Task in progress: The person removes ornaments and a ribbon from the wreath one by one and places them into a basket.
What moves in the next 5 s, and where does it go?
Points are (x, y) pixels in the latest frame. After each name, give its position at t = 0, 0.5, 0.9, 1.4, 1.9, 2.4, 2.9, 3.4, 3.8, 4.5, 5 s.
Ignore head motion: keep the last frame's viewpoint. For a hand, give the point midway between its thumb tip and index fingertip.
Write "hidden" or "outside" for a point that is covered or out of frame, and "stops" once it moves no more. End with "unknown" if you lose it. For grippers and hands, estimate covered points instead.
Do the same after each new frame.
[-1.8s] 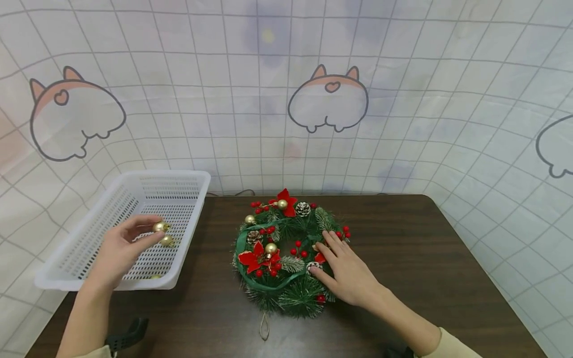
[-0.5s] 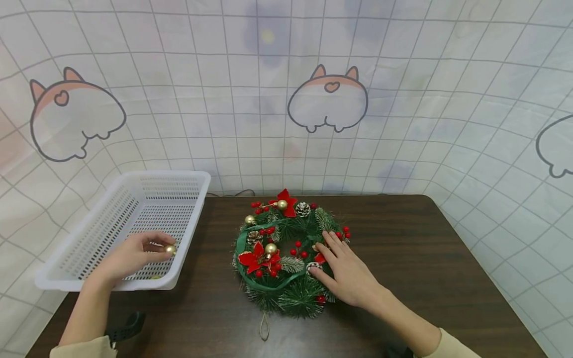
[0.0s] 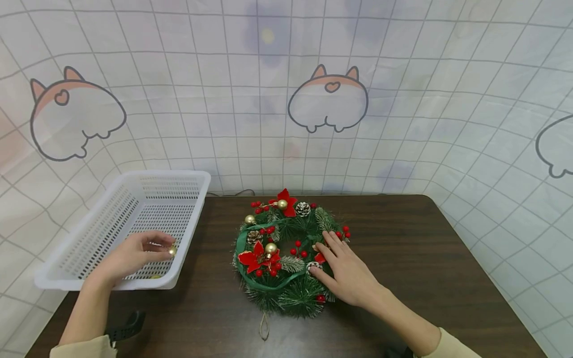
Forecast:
gold ball ornament: (171, 252) (158, 270) stops
gold ball ornament: (270, 249) (270, 249) (270, 249) (270, 249) (270, 249) (270, 249) (270, 249) (271, 248) (270, 248) (260, 248) (260, 255)
left hand: (179, 245) (179, 237) (191, 229) (217, 229) (238, 233) (258, 239) (271, 243) (274, 247) (274, 247) (264, 247) (264, 254)

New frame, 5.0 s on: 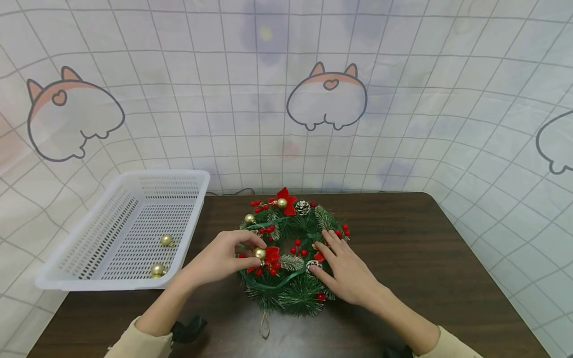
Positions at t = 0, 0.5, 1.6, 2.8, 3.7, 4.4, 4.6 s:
gold ball ornament: (260, 254) (269, 250) (279, 256) (274, 236) (232, 222) (198, 215) (189, 215)
left hand: (264, 253) (273, 250) (285, 255) (278, 235) (236, 223) (204, 213) (195, 212)

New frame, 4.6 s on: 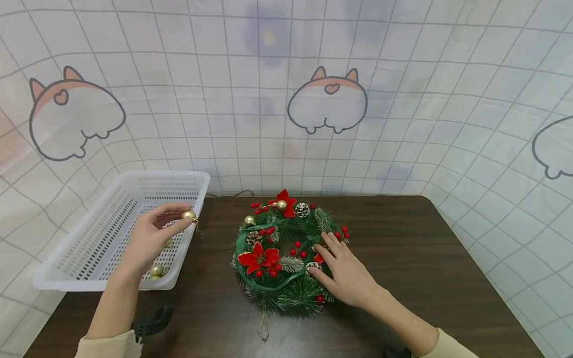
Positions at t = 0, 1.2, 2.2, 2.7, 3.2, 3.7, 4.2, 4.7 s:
gold ball ornament: (189, 216) (160, 230) (170, 248) (173, 244) (177, 240) stops
left hand: (195, 213) (168, 224) (178, 245) (176, 250) (180, 237) (198, 221) (225, 210) (244, 211)

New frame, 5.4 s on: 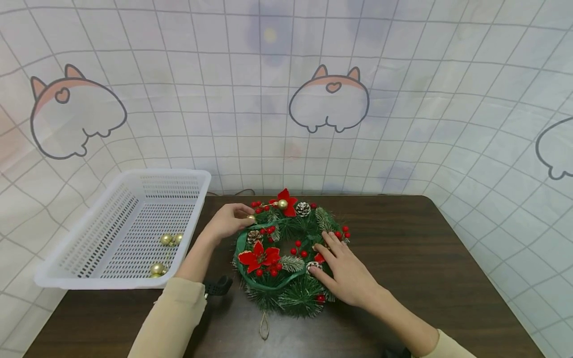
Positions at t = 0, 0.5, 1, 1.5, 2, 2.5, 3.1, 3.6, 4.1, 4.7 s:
gold ball ornament: (251, 219) (250, 217) (256, 220) (263, 222) (269, 217) (261, 211) (239, 201) (209, 187) (175, 181) (163, 195)
left hand: (255, 215) (255, 214) (259, 219) (267, 221) (273, 216) (265, 210) (244, 201) (215, 188) (183, 181) (172, 195)

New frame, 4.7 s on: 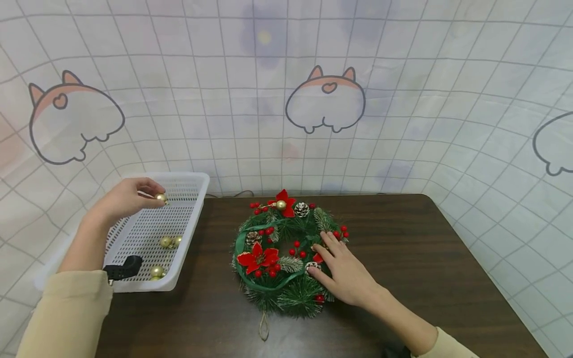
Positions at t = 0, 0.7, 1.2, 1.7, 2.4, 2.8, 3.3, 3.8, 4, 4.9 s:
gold ball ornament: (161, 198) (165, 226) (174, 239) stops
left hand: (170, 198) (171, 225) (175, 225) (188, 208) (219, 196) (235, 195) (253, 196) (271, 200) (276, 201) (282, 204)

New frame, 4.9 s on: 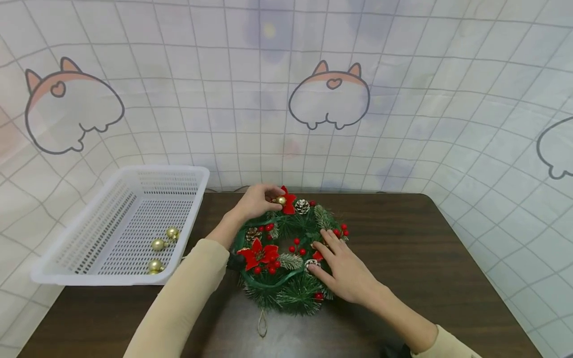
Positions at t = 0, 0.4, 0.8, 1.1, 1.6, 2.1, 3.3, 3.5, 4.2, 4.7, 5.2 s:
gold ball ornament: (281, 200) (281, 198) (275, 190) (272, 191) (267, 187) (261, 187) (247, 189) (245, 189) (247, 176) (247, 163) (236, 154)
left hand: (283, 200) (283, 198) (278, 190) (275, 190) (270, 187) (264, 186) (250, 189) (249, 189) (251, 176) (252, 163) (241, 155)

